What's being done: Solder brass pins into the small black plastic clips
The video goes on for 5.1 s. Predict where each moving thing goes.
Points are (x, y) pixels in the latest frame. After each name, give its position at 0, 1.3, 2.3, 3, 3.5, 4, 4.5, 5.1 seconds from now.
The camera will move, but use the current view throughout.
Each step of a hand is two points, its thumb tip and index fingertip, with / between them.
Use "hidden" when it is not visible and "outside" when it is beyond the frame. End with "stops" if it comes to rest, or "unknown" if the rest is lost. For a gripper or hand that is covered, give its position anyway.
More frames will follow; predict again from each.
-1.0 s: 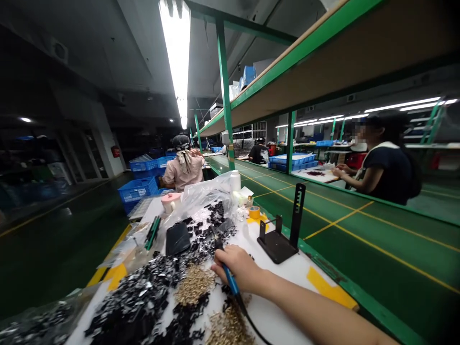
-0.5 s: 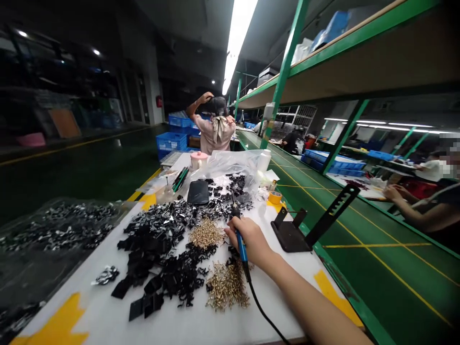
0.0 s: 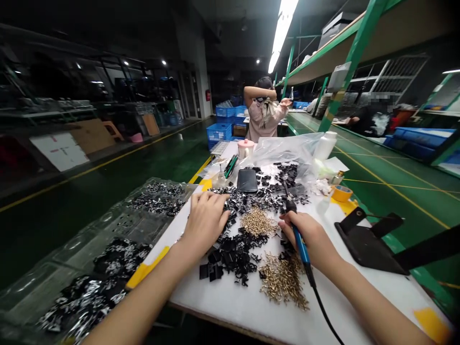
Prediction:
blue-handled soldering iron: (298, 238) hidden (309, 234) (299, 236) (301, 234) (297, 236) (298, 234) (290, 238)
left hand: (229, 209)/(229, 201) (283, 237)/(282, 226) (227, 249)/(240, 242) (275, 219)/(273, 216) (274, 222)/(276, 215) (274, 225)/(272, 215) (275, 226)/(272, 217) (278, 230)/(269, 218)

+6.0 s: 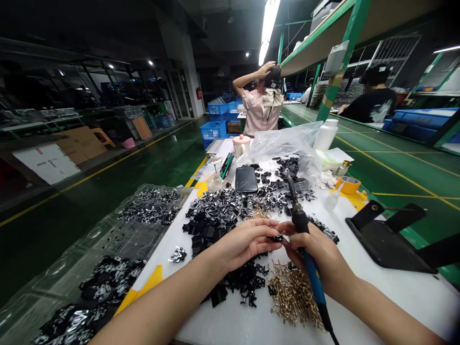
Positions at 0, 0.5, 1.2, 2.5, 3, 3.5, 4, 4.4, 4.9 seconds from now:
blue-handled soldering iron: (305, 249) (317, 236) (336, 236) (333, 242) (337, 238) (334, 238) (332, 241) (336, 238) (336, 239)
small black plastic clip: (277, 238) (279, 229) (258, 207) (257, 210) (257, 208) stops
left hand: (278, 233)/(279, 226) (280, 237)/(286, 226) (259, 213)/(255, 204) (259, 214)/(253, 207) (259, 215)/(256, 206) (260, 216)/(255, 206) (260, 216)/(254, 207) (259, 212)/(252, 205) (257, 211)/(256, 202)
right hand: (294, 248)/(292, 255) (292, 234)/(305, 237) (315, 224)/(305, 227) (312, 232)/(305, 243) (314, 229)/(309, 241) (314, 229)/(308, 239) (311, 232)/(305, 243) (312, 229)/(306, 241) (313, 227)/(307, 239)

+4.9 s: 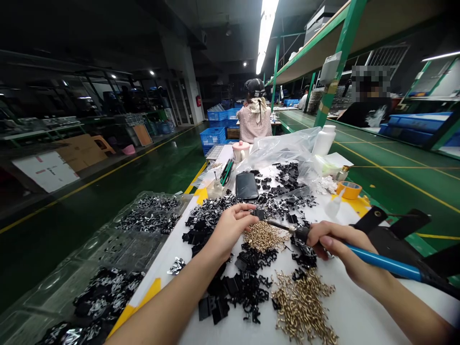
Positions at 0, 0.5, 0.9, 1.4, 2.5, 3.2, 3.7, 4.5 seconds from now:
blue-handled soldering iron: (342, 248) (344, 246) (345, 245) (326, 228) (321, 224) (293, 220) (307, 233) (317, 252)
small black plastic clip: (259, 215) (260, 215) (260, 214) (257, 211) (258, 211) (258, 216) (267, 227) (285, 234)
left hand: (259, 219)/(258, 209) (259, 217)/(261, 209) (259, 216)/(262, 209) (258, 212)/(259, 203) (258, 210)/(259, 204) (262, 219)/(258, 209) (276, 235)/(272, 220) (286, 235)/(282, 223)
right hand: (318, 236)/(312, 249) (319, 234)/(313, 245) (321, 234)/(315, 246) (304, 218)/(304, 227) (303, 216)/(309, 224) (292, 213)/(285, 214) (304, 230)/(301, 238) (296, 244)/(306, 250)

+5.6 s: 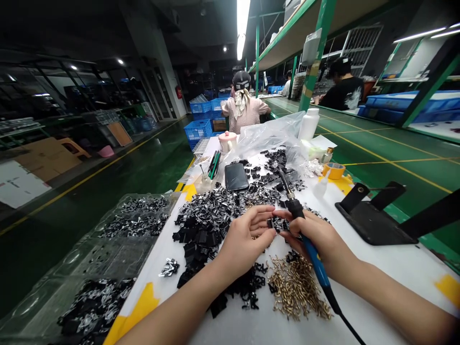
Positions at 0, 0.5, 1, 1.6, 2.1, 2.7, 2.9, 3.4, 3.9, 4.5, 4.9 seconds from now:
left hand: (278, 231)/(278, 211) (273, 226)/(272, 214) (271, 231)/(272, 221) (275, 232)/(274, 220) (279, 238)/(283, 224) (281, 235)/(280, 220) (281, 232)/(278, 216) (274, 225)/(272, 218) stops

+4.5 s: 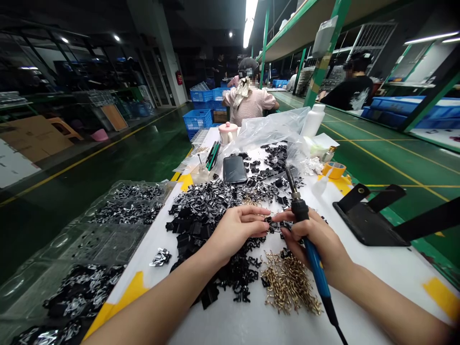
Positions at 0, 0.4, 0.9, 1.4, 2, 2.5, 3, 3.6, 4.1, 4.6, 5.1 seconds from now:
blue-handled soldering iron: (307, 240) (311, 242) (305, 244) (309, 245) (294, 247) (311, 231) (335, 218) (342, 230) (347, 226) (351, 226) (349, 229)
small black plastic clip: (271, 223) (272, 222) (272, 224) (272, 223) (271, 226) (275, 229) (253, 204) (250, 202) (252, 204) (252, 205) (256, 208)
left hand: (273, 226)/(272, 214) (272, 225)/(272, 215) (273, 226)/(275, 215) (273, 227)/(273, 215) (268, 240)/(268, 216) (277, 239)/(289, 225) (258, 207)/(256, 198) (254, 205)/(246, 196) (256, 208)/(246, 202) (254, 208)/(246, 202) (259, 215)/(252, 207)
right hand: (293, 236)/(296, 246) (293, 237)/(299, 248) (291, 241)/(297, 253) (292, 241)/(296, 254) (285, 239)/(277, 247) (287, 234)/(303, 234) (336, 218)/(307, 210) (325, 226)/(313, 234) (328, 217)/(317, 228) (331, 216)/(322, 229) (328, 220)/(318, 232)

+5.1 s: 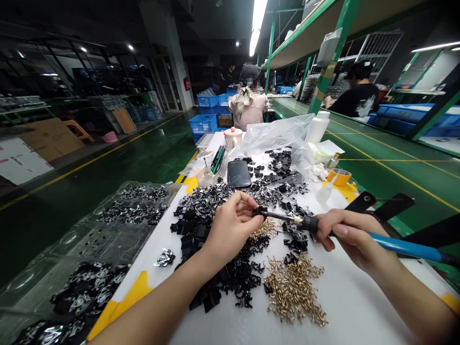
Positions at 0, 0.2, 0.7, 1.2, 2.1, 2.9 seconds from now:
blue-handled soldering iron: (354, 236) (352, 235) (354, 234) (363, 232) (321, 232) (367, 200)
small black plastic clip: (260, 212) (261, 212) (261, 212) (261, 211) (286, 232) (275, 222)
left hand: (263, 219)/(256, 211) (264, 220)/(256, 212) (265, 219)/(253, 213) (263, 216)/(250, 211) (278, 240)/(278, 240) (273, 231)/(278, 219)
right hand: (332, 226)/(322, 238) (331, 225)/(321, 239) (330, 224)/(323, 236) (344, 221)/(333, 232) (292, 239)/(309, 238) (338, 195)/(347, 198)

